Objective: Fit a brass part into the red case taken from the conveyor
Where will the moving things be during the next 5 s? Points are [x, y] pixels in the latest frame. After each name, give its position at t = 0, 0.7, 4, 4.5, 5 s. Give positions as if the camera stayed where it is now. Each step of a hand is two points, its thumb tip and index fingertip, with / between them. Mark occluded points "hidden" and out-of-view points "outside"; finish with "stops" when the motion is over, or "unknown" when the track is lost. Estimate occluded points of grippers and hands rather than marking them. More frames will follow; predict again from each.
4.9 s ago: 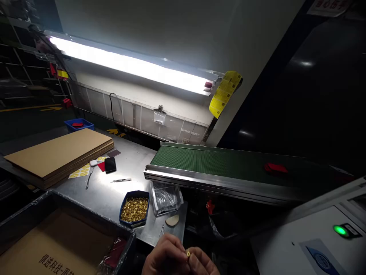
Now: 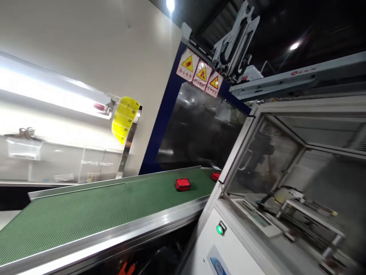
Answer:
left hand: [196, 271]/[195, 269] outside unknown

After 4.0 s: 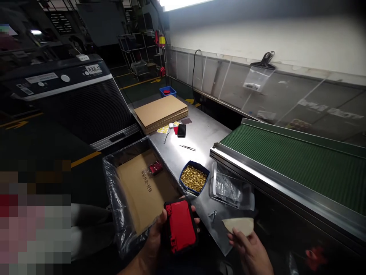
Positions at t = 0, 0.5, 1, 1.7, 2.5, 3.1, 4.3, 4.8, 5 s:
red and black plastic case: [181, 225] [187, 228] [194, 228] [201, 230] [199, 243] [208, 246] [212, 267] [198, 265] [197, 263]
round beige pad: [239, 225] [230, 229] [214, 235] [233, 229] [229, 210] stops
small metal clippers: [213, 216] [213, 216] [213, 216] [213, 216] [213, 216] hidden [216, 214] [216, 220] [222, 221]
left hand: [165, 209]/[184, 202] [169, 211]/[189, 201] [179, 207]/[193, 198] [180, 204]/[201, 199] [172, 210]/[202, 208] outside/[201, 207] outside/[211, 234] outside/[191, 229] [173, 271]/[188, 231]

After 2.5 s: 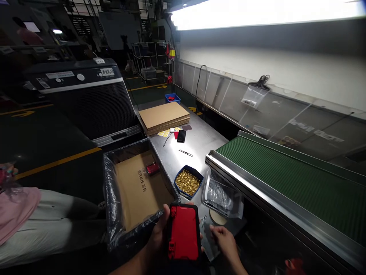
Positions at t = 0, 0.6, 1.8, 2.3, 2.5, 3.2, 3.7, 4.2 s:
red and black plastic case: [184, 231] [190, 229] [189, 249] [176, 250] [177, 250] [180, 251] [178, 251] [179, 255]
small metal clippers: [204, 222] hidden [206, 219] [206, 225] [211, 227] [203, 215] [182, 232] [183, 232]
left hand: [164, 204]/[192, 206] [198, 264]/[190, 203] outside/[195, 225] [166, 270]/[180, 223] [160, 254]/[176, 225] [174, 210]/[193, 229] [170, 206]/[191, 220] [174, 209]/[194, 224]

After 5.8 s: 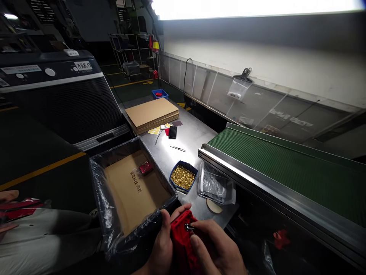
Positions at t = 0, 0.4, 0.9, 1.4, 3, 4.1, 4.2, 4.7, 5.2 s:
red and black plastic case: [184, 238] [184, 239] [188, 243] [205, 244] [215, 235] [207, 234] [204, 236] [204, 246] [208, 236]
small metal clippers: hidden [181, 238] [204, 250] [219, 216] [233, 204] [273, 238] [229, 215] [211, 219] [221, 214]
left hand: [163, 208]/[186, 202] [161, 211]/[187, 204] [168, 205]/[192, 212] [208, 255]/[204, 222] [209, 237]/[200, 236] [207, 262]/[208, 205] [204, 263]/[205, 206] [209, 267]/[207, 217] [196, 249]/[203, 210]

